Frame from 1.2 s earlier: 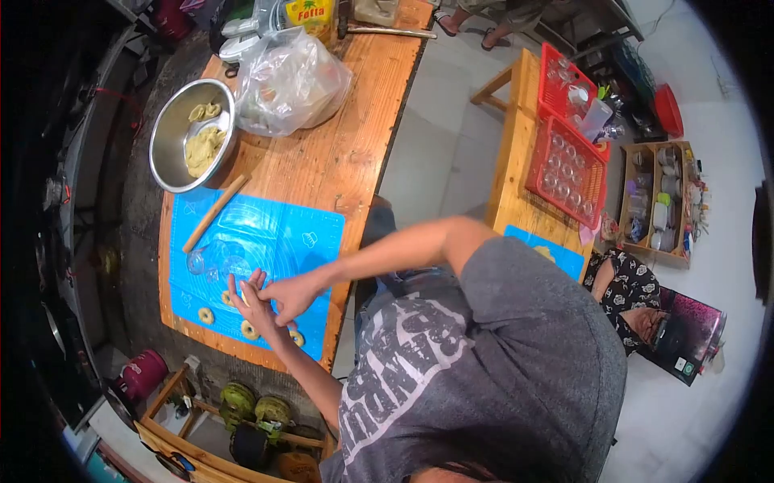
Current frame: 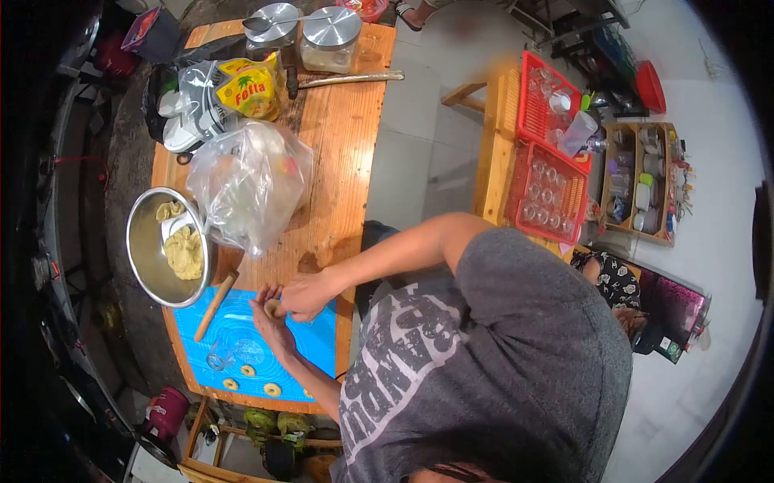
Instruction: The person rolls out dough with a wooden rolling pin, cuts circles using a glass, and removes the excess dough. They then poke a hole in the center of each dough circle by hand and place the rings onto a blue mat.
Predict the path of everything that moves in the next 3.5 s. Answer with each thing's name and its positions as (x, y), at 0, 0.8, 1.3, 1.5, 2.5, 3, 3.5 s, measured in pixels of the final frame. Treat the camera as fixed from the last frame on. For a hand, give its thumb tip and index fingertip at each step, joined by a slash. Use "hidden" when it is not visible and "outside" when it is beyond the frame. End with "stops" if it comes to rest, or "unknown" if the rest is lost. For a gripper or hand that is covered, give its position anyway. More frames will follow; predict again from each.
pale yellow dough ring: (273, 308) (266, 305) (262, 303) (264, 305) (294, 345) (279, 365) (288, 389)
left hand: (249, 301)/(266, 286) (260, 304)/(280, 293) (233, 299)/(247, 274) (231, 299)/(248, 270) (276, 344)/(276, 327) (269, 367)/(266, 351) (271, 393)/(270, 372)
right hand: (293, 316)/(279, 316) (303, 304)/(284, 310) (268, 296)/(263, 304) (276, 299)/(271, 307) (293, 341)/(293, 346) (288, 364)/(283, 357) (286, 388)/(287, 384)

